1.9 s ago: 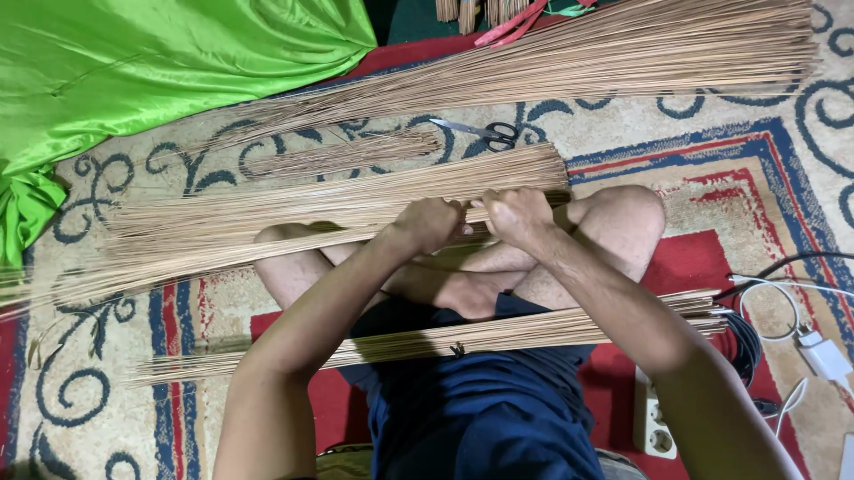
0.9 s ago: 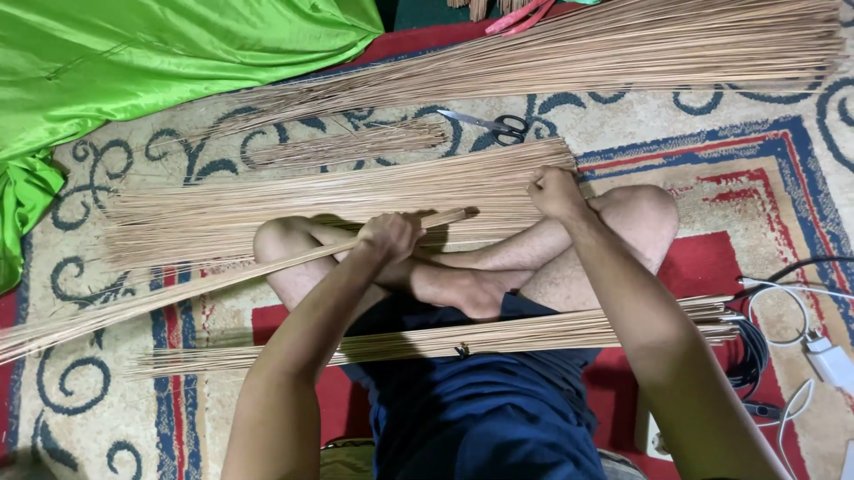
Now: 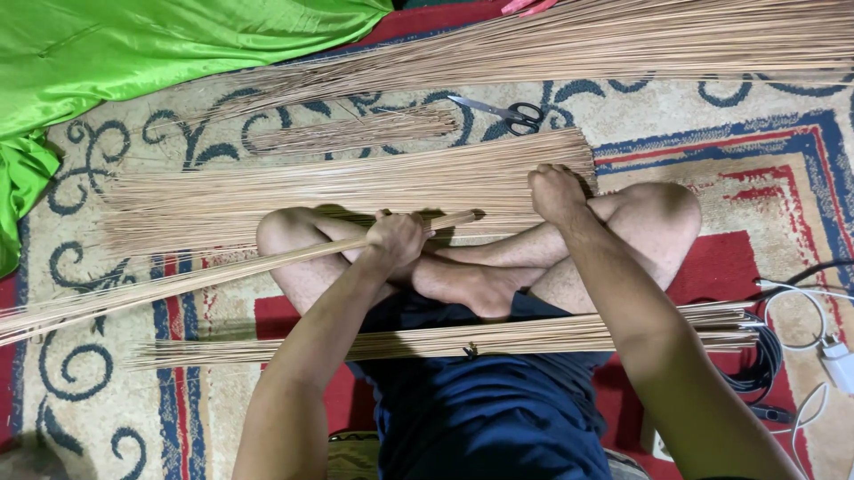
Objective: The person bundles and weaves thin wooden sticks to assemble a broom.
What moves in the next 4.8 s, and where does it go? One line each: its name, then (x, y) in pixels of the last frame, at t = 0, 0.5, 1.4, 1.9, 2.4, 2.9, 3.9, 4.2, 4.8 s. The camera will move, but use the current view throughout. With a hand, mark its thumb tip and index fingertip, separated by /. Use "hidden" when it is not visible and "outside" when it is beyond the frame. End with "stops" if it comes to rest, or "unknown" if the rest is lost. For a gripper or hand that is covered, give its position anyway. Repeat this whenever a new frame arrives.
long untied bundle of thin sticks: (247, 267) (245, 267) (238, 269) (261, 254) (277, 325) (278, 331) (313, 318) (317, 319) (328, 320)
left hand: (425, 234)/(410, 232) (425, 236)/(409, 232) (426, 234)/(410, 229) (456, 161)/(426, 153) (483, 227)/(474, 235) (497, 223)/(478, 235) (490, 201)/(470, 224) (486, 202)/(470, 224) (489, 207)/(474, 230)
right hand: (535, 193)/(535, 188) (532, 192)/(534, 186) (534, 188)/(528, 183) (548, 175)/(538, 175) (524, 205)/(520, 200) (523, 210)/(523, 205) (535, 172)/(542, 161) (537, 174)/(544, 164) (523, 180)/(523, 179)

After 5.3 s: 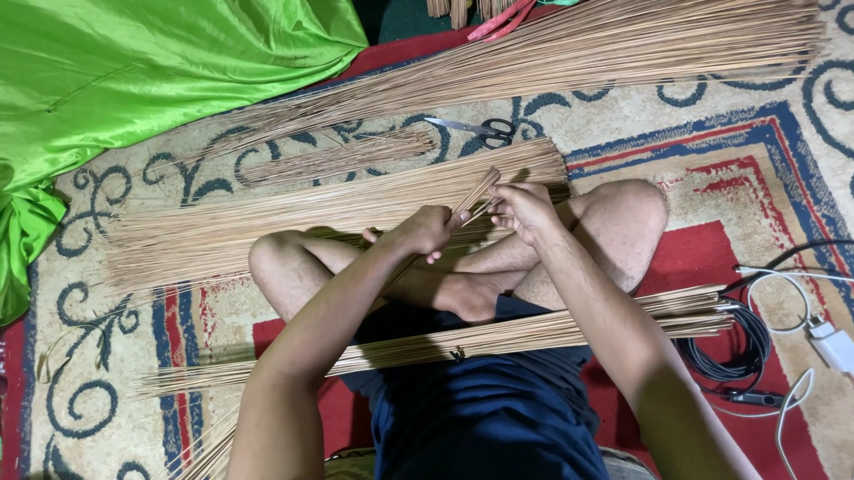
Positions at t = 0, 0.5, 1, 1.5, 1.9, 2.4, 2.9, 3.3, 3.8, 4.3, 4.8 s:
long untied bundle of thin sticks: (320, 333) (325, 336) (332, 341) (335, 341) (336, 339) (307, 340) (258, 296) (267, 260) (263, 237) (265, 257) (270, 279)
left hand: (463, 214)/(450, 239) (464, 220)/(450, 243) (459, 218)/(450, 240) (461, 218)/(451, 241) (464, 218)/(454, 242) (472, 235)/(447, 248) (468, 252)/(449, 256) (465, 255)/(449, 254) (459, 238)/(454, 221) (449, 238)/(448, 235) (459, 247)/(445, 249)
right hand: (490, 189)/(491, 193) (500, 184)/(506, 186) (495, 187)/(503, 176) (499, 185)/(503, 177) (495, 187)/(504, 179) (495, 186)/(504, 179) (560, 144)/(505, 151) (523, 150)/(471, 167) (477, 247)/(484, 243) (484, 244)/(490, 240) (485, 225)/(493, 214)

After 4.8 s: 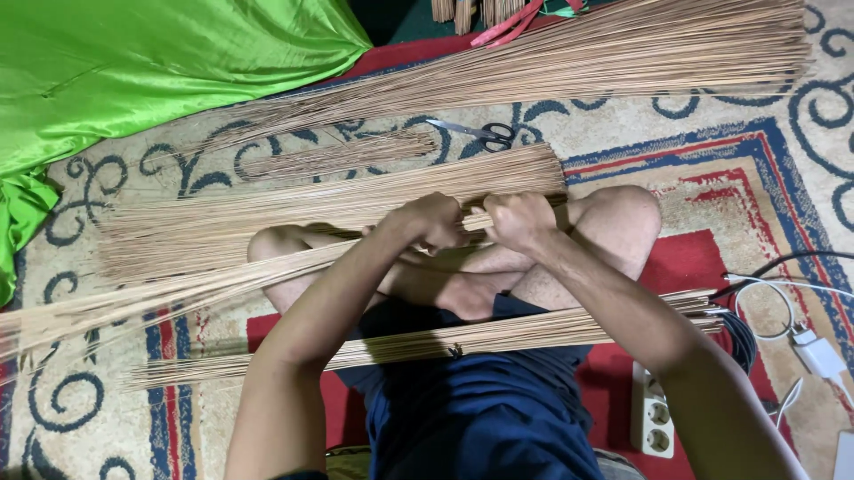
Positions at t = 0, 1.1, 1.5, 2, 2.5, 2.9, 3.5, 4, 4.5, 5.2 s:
long untied bundle of thin sticks: (274, 271) (268, 256) (266, 261) (266, 232) (274, 266) (262, 233) (264, 257) (264, 254) (239, 280) (238, 280)
left hand: (463, 245)/(449, 247) (433, 229)/(436, 230) (442, 237)/(441, 235) (449, 228)/(450, 234) (452, 243)/(444, 245) (451, 229)/(449, 231) (433, 224)/(431, 222) (437, 233)/(439, 231) (394, 245)/(394, 246) (397, 247)/(398, 249)
right hand: (488, 225)/(496, 215) (550, 144)/(519, 156) (554, 146)/(503, 158) (484, 250)/(497, 257) (485, 214)/(492, 217) (481, 241)/(489, 241) (550, 145)/(520, 143) (532, 146)/(486, 156) (518, 203)/(515, 198) (511, 209)/(512, 210)

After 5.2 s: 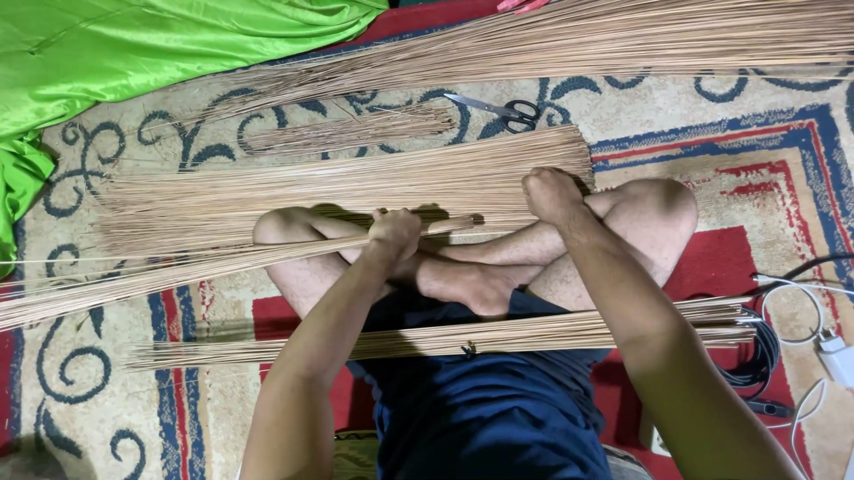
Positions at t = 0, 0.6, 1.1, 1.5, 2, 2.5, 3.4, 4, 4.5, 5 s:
long untied bundle of thin sticks: (240, 263) (246, 260) (251, 258) (275, 253) (272, 278) (272, 315) (283, 290) (277, 264) (274, 241) (271, 230)
left hand: (406, 231)/(407, 233) (406, 236)/(408, 233) (424, 199)/(418, 193) (485, 202)/(472, 197) (463, 214)/(454, 211) (476, 203)/(456, 225) (460, 219)/(454, 213) (458, 211)/(453, 210) (448, 236)/(447, 231) (448, 237)/(447, 229)
right hand: (528, 194)/(529, 195) (529, 194)/(531, 190) (539, 184)/(535, 182) (537, 194)/(524, 192) (570, 158)/(572, 147) (531, 170)/(547, 147) (516, 173)/(534, 152) (541, 166)/(544, 159) (621, 142)/(555, 135) (601, 137)/(535, 138)

